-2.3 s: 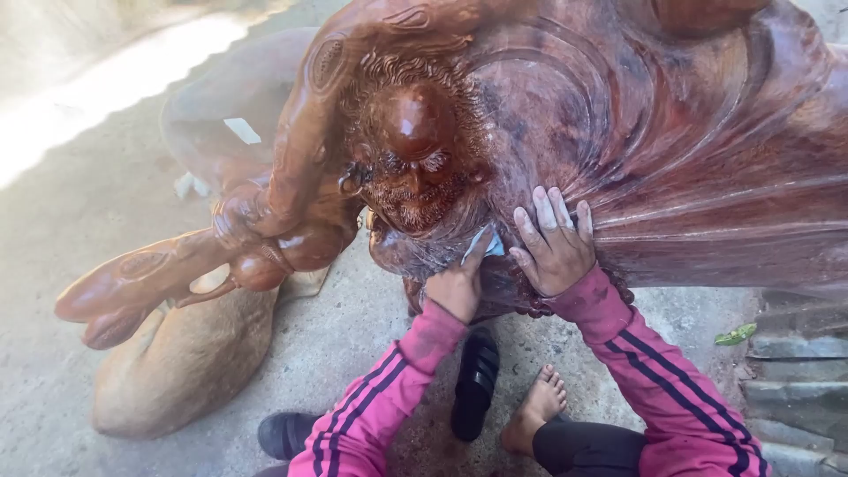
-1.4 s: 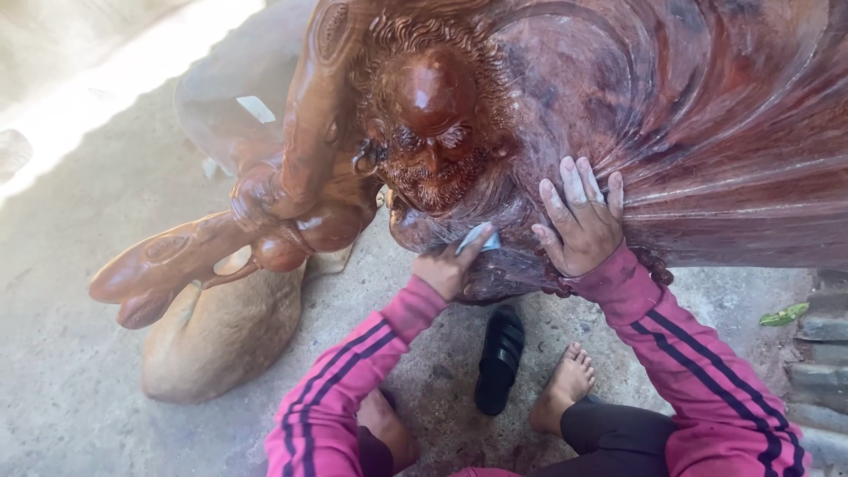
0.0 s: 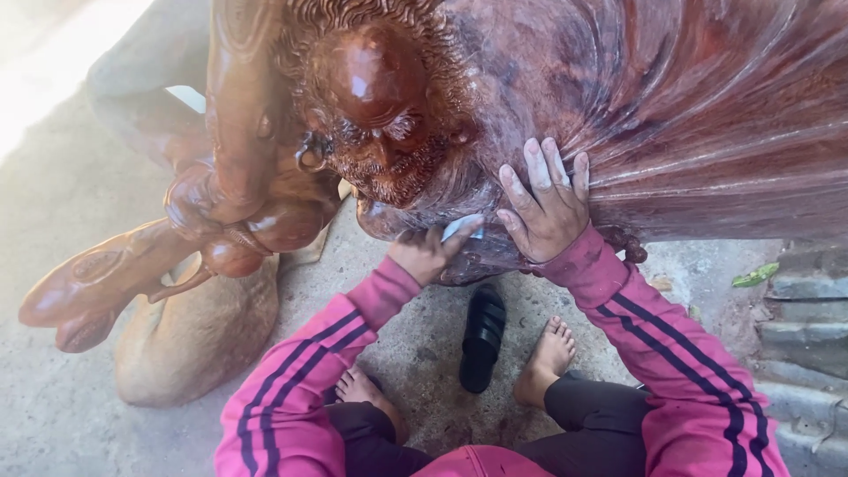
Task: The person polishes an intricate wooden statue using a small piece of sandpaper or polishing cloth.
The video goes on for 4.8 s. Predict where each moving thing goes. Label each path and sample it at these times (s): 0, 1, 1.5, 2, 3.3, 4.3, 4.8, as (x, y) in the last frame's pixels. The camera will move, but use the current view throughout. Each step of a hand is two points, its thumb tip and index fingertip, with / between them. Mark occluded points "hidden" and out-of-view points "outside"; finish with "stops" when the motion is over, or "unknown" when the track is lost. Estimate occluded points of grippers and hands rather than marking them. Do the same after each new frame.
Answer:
small folded light-blue sandpaper: (465, 227) (489, 229) (466, 230) (434, 226) stops
left hand: (448, 234)/(478, 216) (477, 235)/(499, 220) (460, 236)/(482, 219) (420, 235)/(441, 220) (418, 236)/(442, 220) (418, 237)/(441, 221) (414, 236)/(435, 219)

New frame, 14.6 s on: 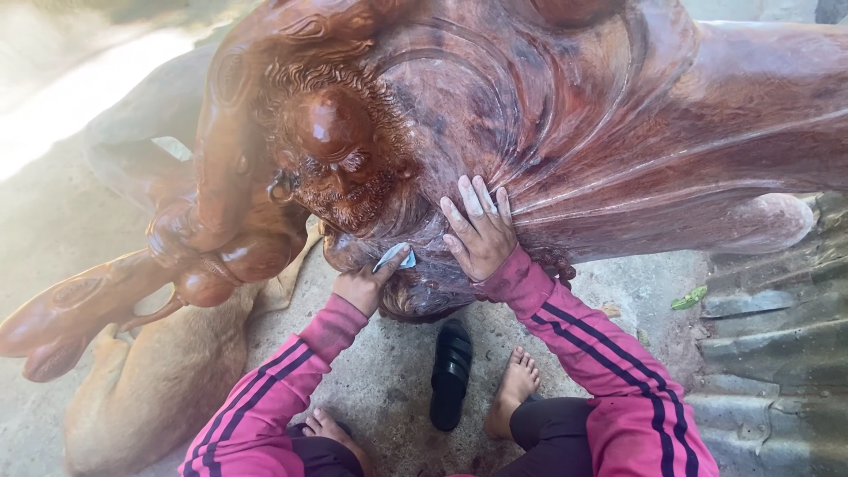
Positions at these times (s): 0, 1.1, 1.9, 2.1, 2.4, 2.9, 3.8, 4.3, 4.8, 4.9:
small folded light-blue sandpaper: (398, 257) (401, 257) (403, 256) (401, 259) (402, 256) (452, 266) (455, 271) (423, 271) (439, 286) (405, 269)
left hand: (381, 271)/(407, 252) (386, 270)/(408, 253) (387, 272)/(410, 252) (391, 273)/(410, 253) (390, 269)/(411, 252) (440, 285)/(461, 261) (440, 277)/(466, 265) (426, 289)/(423, 269) (432, 302)/(438, 276) (416, 286)/(407, 261)
right hand: (445, 235)/(440, 198) (448, 236)/(445, 200) (449, 235)/(447, 199) (448, 236)/(444, 199) (449, 234)/(445, 197) (500, 211)/(486, 179) (495, 207)/(483, 176) (487, 196)/(480, 170) (489, 201)/(480, 177) (489, 204)/(480, 180)

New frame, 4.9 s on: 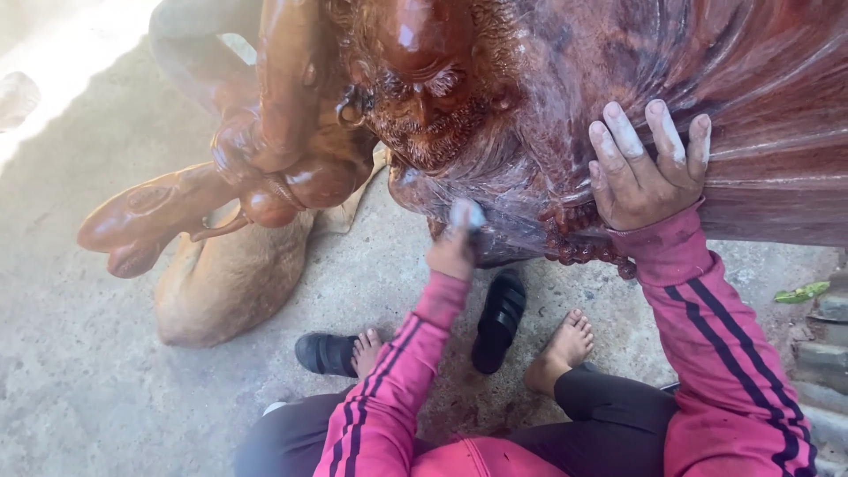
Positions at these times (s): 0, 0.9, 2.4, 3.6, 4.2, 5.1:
small folded light-blue sandpaper: (468, 215) (520, 232) (540, 228) (522, 227) (538, 220) (543, 254)
left hand: (476, 234)/(472, 207) (513, 257)/(520, 226) (547, 227)/(543, 224) (518, 229)/(527, 223) (536, 221)/(546, 218) (556, 266)/(556, 252)
right hand: (594, 156)/(592, 123) (601, 201)/(592, 180) (596, 236)/(596, 214) (597, 233)/(597, 213) (596, 231)/(596, 211) (576, 250)/(574, 231)

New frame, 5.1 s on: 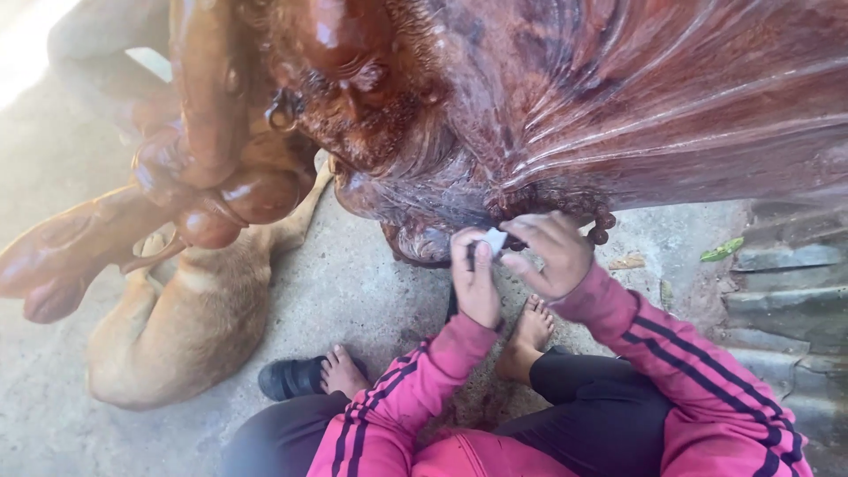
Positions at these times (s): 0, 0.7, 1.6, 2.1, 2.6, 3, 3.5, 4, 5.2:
small folded light-blue sandpaper: (493, 241) (522, 220) (520, 212) (520, 213) (559, 231) (546, 226) (560, 213) (540, 216) (584, 349)
left hand: (507, 251)/(504, 237) (470, 220)/(478, 205) (424, 276)/(426, 259) (416, 278)/(417, 255) (413, 277)/(412, 256) (425, 281)/(425, 261) (423, 283)/(424, 264) (424, 285)/(425, 266) (411, 313)/(409, 300)
right hand: (521, 232)/(517, 215) (522, 214)/(530, 218) (511, 194)/(518, 200) (522, 209)/(529, 217) (544, 220)/(551, 222) (530, 211)/(536, 210) (535, 198)/(539, 197) (522, 200)/(529, 198) (568, 340)/(569, 339)

